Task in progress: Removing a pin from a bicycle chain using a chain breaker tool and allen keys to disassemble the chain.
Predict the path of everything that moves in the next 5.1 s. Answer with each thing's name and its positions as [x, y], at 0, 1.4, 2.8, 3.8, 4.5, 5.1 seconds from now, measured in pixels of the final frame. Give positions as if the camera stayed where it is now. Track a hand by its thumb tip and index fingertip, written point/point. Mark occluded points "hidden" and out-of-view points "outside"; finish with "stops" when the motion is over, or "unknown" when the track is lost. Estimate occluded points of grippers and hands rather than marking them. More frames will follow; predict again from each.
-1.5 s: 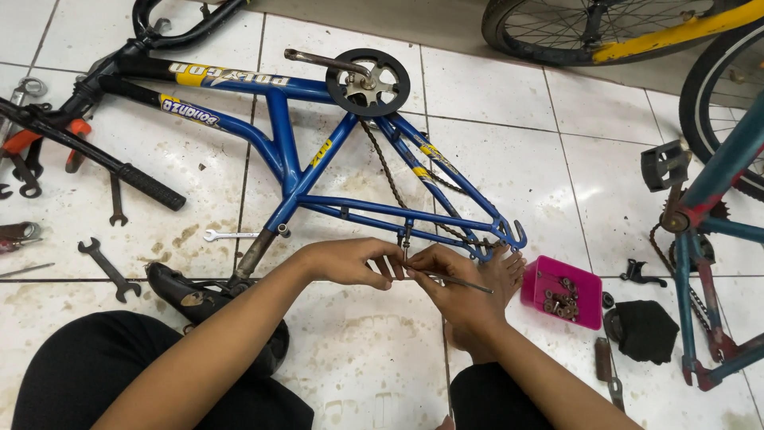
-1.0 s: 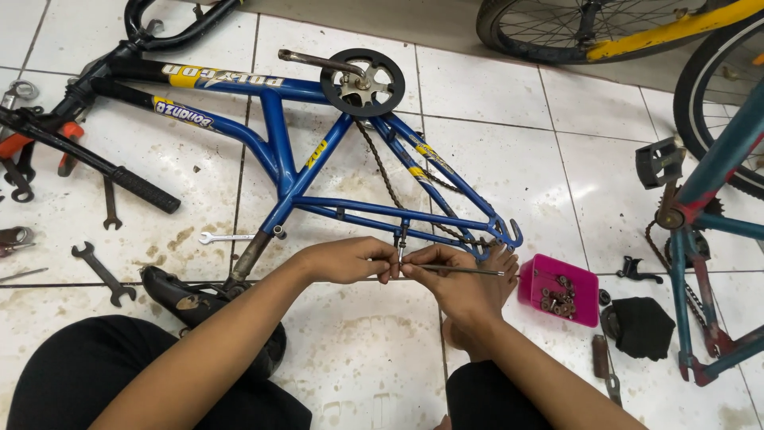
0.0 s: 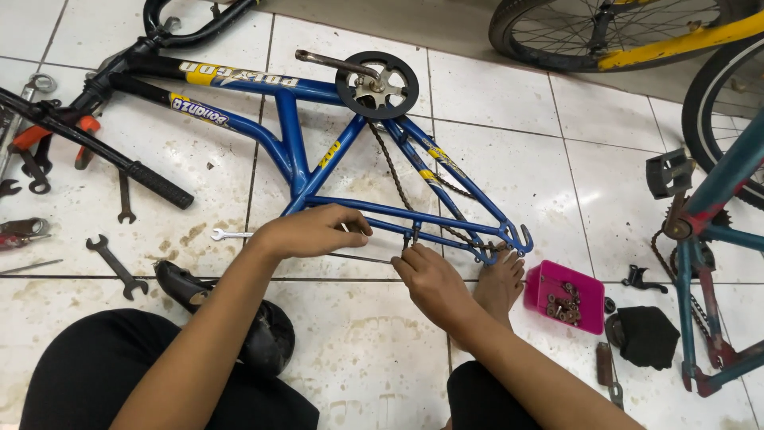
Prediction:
L-shaped metal allen key: [380, 260] [431, 222] [463, 279] [439, 264] [377, 278] [454, 256]
left hand: [360, 240]/[362, 237] [413, 273]/[409, 279] [410, 260]/[410, 272] [400, 244]/[405, 251] [382, 222]/[390, 227] [382, 261]/[374, 256]
right hand: [400, 262]/[393, 263] [418, 266]/[415, 260] [425, 275]/[433, 275] [414, 270]/[415, 262] [410, 276]/[406, 279] [420, 274]/[422, 271]

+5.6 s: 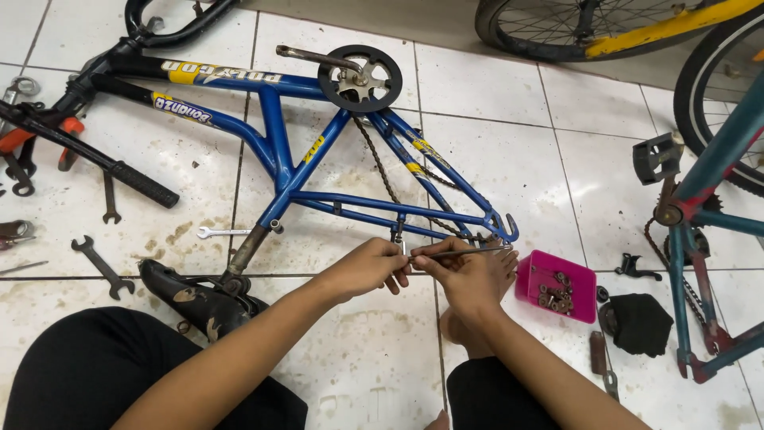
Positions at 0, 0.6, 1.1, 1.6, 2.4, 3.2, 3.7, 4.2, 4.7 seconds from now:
L-shaped metal allen key: [457, 252] [452, 252] [445, 254] [367, 262] [347, 264] [355, 256] stops
left hand: [404, 258]/[407, 277] [396, 249]/[400, 268] [391, 245]/[391, 259] [344, 207]/[358, 206] [327, 274]/[338, 290] [336, 266]/[341, 281] stops
right hand: [417, 259]/[425, 255] [411, 265]/[421, 260] [408, 267]/[412, 263] [384, 264]/[384, 267] [412, 239]/[398, 247] [407, 238]/[401, 245] [412, 240]/[396, 245] [404, 242]/[397, 250] [400, 243]/[400, 250]

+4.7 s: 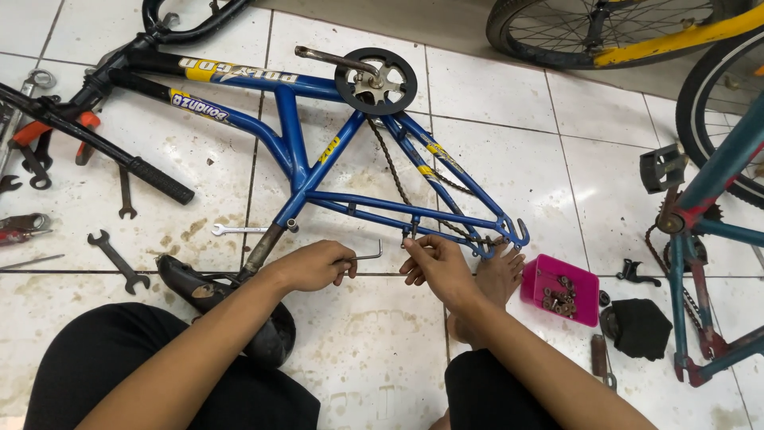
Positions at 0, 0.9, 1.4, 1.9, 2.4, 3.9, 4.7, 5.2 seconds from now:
small black bolt: [405, 244] [405, 243] [405, 244] [406, 245] [405, 245] [405, 244] [405, 245] [386, 286]
right hand: [407, 242]/[406, 249] [408, 243]/[409, 250] [414, 232]/[404, 246] [418, 241]/[399, 247] [412, 241]/[402, 248] [415, 239]/[399, 249] [403, 250]/[405, 260] [390, 294]/[395, 299]

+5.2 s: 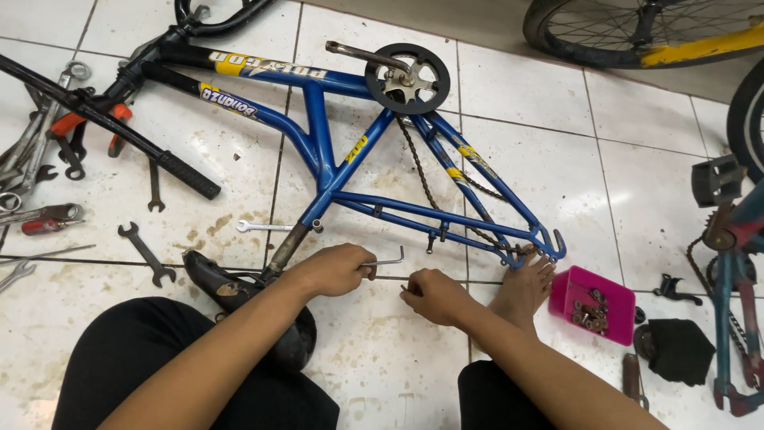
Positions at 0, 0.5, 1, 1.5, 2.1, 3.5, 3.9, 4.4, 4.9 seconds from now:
L-shaped metal allen key: [382, 263] [384, 262] [393, 276] [466, 251] [435, 261] [441, 261] [442, 258] [473, 253] hidden
small black bolt: [405, 288] [393, 304] stops
left hand: [365, 270]/[371, 276] [367, 270]/[370, 279] [386, 283]/[382, 293] [423, 253]/[416, 272] [413, 251]/[411, 269] [418, 251]/[416, 267] [416, 253]/[416, 266] [486, 269]/[485, 237] [511, 268]/[489, 277]
right hand: [408, 295]/[412, 300] [402, 285]/[416, 287] [416, 281]/[410, 281] [441, 256]/[436, 259] [454, 258]/[448, 261] [459, 245]/[450, 248] [464, 222]/[433, 236] [476, 230]/[451, 251] [452, 238]/[451, 249]

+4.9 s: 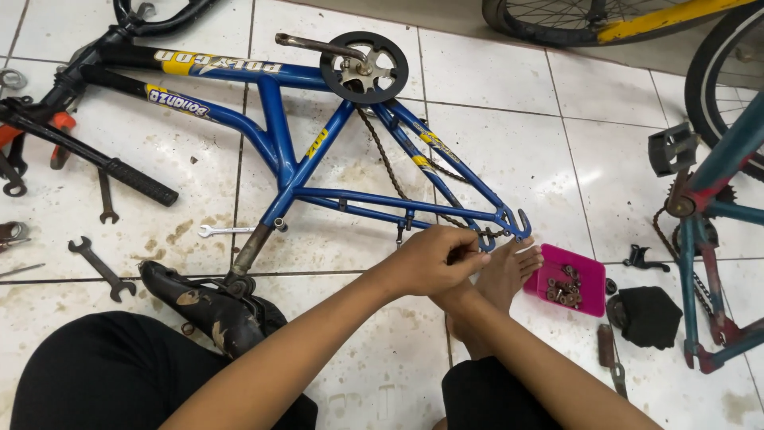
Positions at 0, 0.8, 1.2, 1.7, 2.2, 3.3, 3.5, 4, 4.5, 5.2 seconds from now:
L-shaped metal allen key: hidden hidden hidden [385, 260] [384, 250] [369, 259] [377, 261] [384, 261] [349, 272] [372, 265]
left hand: [483, 261]/[462, 272] [459, 264]/[449, 274] [467, 275]/[431, 284] [361, 176]/[343, 212] [383, 245]/[392, 248] [339, 259]/[350, 257] [370, 265]/[379, 264] [374, 264]/[381, 268] [380, 271]/[383, 268] [390, 263]/[393, 248]
right hand: [425, 233]/[425, 245] [480, 224]/[483, 206] [475, 226]/[490, 202] [474, 208]/[495, 210] [474, 207]/[493, 208] [477, 205]/[493, 205] [477, 205]/[494, 205] [476, 221]/[494, 203] [467, 238]/[484, 187] [393, 267]/[394, 270]

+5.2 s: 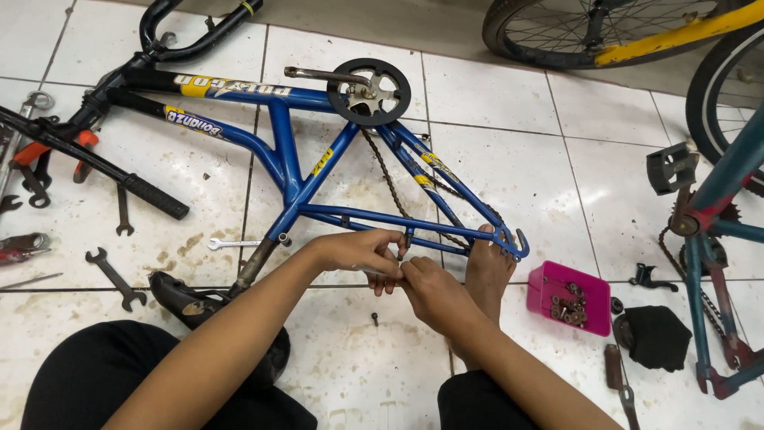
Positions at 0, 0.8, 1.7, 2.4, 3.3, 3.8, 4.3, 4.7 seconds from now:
L-shaped metal allen key: [382, 277] [436, 275] [437, 279] [414, 269] [415, 268] [395, 267] [376, 265] [373, 266]
left hand: [399, 276]/[403, 261] [400, 269]/[396, 272] [404, 267]/[397, 270] [405, 265]/[399, 269] [389, 236]/[385, 262] [387, 260]/[379, 273] [344, 254]/[345, 270] [332, 252]/[334, 269]
right hand: [403, 280]/[404, 283] [419, 280]/[416, 276] [422, 280]/[417, 278] [423, 269]/[412, 267] [409, 266]/[411, 284] [410, 275]/[403, 277] [457, 257]/[455, 204] [459, 258]/[458, 206]

